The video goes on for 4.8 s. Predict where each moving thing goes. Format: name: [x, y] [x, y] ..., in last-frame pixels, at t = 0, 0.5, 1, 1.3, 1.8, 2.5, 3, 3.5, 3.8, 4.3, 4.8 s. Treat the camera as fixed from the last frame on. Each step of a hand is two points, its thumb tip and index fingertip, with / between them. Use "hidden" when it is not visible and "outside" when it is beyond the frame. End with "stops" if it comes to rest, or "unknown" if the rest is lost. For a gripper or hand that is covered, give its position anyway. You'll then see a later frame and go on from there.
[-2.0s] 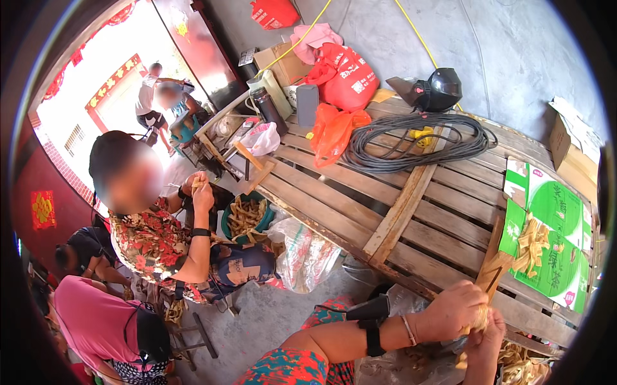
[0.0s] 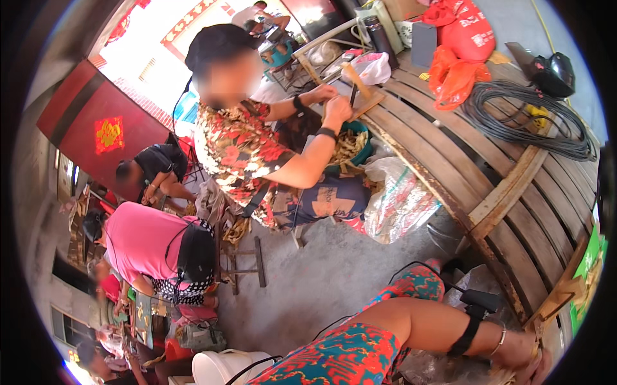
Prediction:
pale yellow tofu skin strip: [533, 354] [538, 347] [542, 340] [544, 330] [546, 312] [536, 301] [519, 370] [537, 328] [529, 330] [548, 313] [543, 309]

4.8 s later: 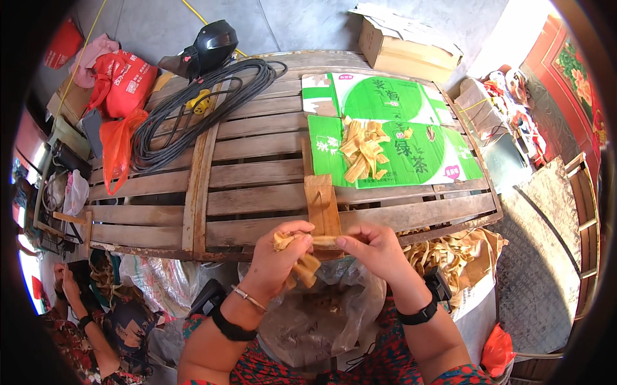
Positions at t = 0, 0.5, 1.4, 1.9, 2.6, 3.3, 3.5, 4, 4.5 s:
pale yellow tofu skin strip: [307, 245] [306, 239] [308, 275] [302, 275] [305, 246] [320, 317] [327, 306] [324, 272] [314, 274]
left hand: [306, 239]/[307, 237] [301, 229]/[306, 226] [325, 276]/[326, 264] [302, 264]/[306, 266] [304, 238]/[305, 235] [342, 291]/[340, 293] [342, 315]/[361, 310] [322, 275]/[328, 262] [317, 271]/[320, 262]
right hand: [339, 240]/[344, 244] [342, 231]/[344, 219] [322, 262]/[315, 264] [325, 262]/[321, 285] [337, 239]/[343, 244] [321, 276]/[320, 272] [332, 264]/[335, 268] [332, 260]/[326, 264] [319, 265]/[323, 264]

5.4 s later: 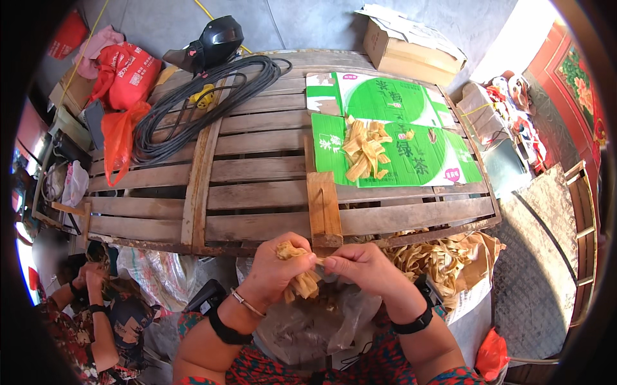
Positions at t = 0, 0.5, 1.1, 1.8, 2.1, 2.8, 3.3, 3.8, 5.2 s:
pale yellow tofu skin strip: [305, 268] [310, 232] [387, 250] [330, 263] [336, 259] [351, 251] [340, 247] [326, 242] hidden
left hand: [312, 255]/[311, 249] [306, 220]/[307, 221] [348, 302]/[347, 296] [338, 247]/[349, 248] [359, 279]/[361, 282] [339, 264]/[332, 258] [341, 260]/[335, 263] [296, 229]/[310, 223] [350, 286]/[349, 290]
right hand: [329, 259]/[330, 269] [349, 219]/[354, 219] [426, 230]/[429, 233] [339, 275]/[344, 269] [338, 287]/[345, 278] [350, 240]/[345, 242] [352, 244]/[342, 241] [353, 245]/[353, 261] [348, 265]/[350, 267]

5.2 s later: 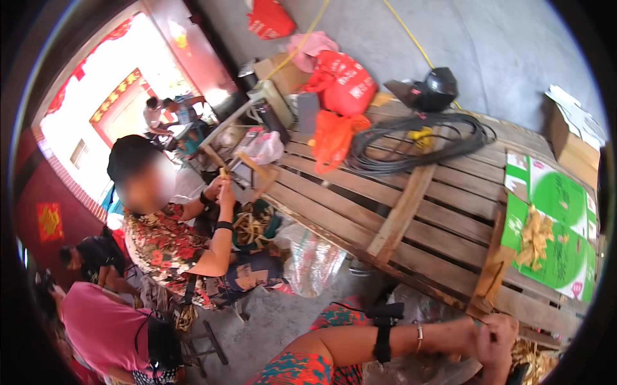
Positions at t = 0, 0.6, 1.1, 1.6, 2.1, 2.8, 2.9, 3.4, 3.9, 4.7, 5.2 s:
pale yellow tofu skin strip: hidden [482, 317] [469, 319] [469, 311] [475, 286] [471, 324] [469, 324] [464, 313] [469, 305] [474, 289] hidden
left hand: [472, 347]/[468, 350] [478, 317]/[485, 305] [474, 312]/[478, 311] [472, 308]/[470, 305] [469, 279]/[472, 274] [471, 338]/[491, 321] [466, 336]/[480, 321] [463, 315]/[470, 308] [469, 293]/[473, 290] [472, 283]/[466, 286] [447, 361]/[443, 350]
right hand: [485, 327]/[485, 329] [483, 316]/[483, 310] [479, 314]/[464, 329] [480, 311]/[473, 319] [495, 291]/[501, 290] [475, 315]/[471, 323] [466, 321]/[464, 328] [468, 315]/[467, 315] [488, 308]/[467, 326] [492, 292]/[497, 293] [540, 269]/[547, 262]

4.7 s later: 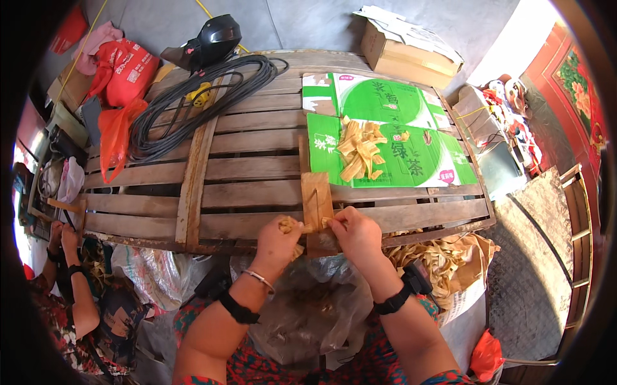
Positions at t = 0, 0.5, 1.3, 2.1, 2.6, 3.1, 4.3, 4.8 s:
long pale yellow tofu skin strip: hidden hidden hidden [473, 291] hidden hidden [373, 306] [332, 293]
left hand: [301, 222]/[298, 227] [331, 307]/[318, 298] unknown
right hand: [332, 221]/[339, 219] [379, 178]/[388, 167] [424, 275]/[432, 267] [516, 256]/[514, 261] unknown

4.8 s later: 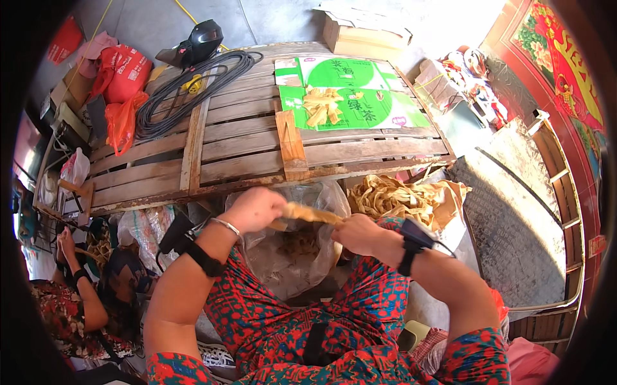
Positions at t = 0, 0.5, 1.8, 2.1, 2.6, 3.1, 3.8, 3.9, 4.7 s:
long pale yellow tofu skin strip: [310, 214] [370, 180] [322, 197] [303, 185] [290, 173] [291, 164] [288, 158] [291, 153] [289, 179]
left hand: [281, 215]/[283, 210] [318, 227]/[314, 231] [287, 154]/[292, 156] [318, 206]/[325, 205] [298, 166]/[293, 155] [288, 168]/[290, 165] [279, 154]/[277, 155] [279, 154]/[278, 154] [302, 178]/[312, 180]
right hand: [340, 239]/[341, 238] [426, 122]/[426, 127] [298, 165]/[302, 160] [295, 158]/[306, 157] [293, 165]/[290, 166] [288, 163]/[294, 180] [301, 149]/[305, 155] [301, 148]/[306, 152] [298, 158]/[297, 163]

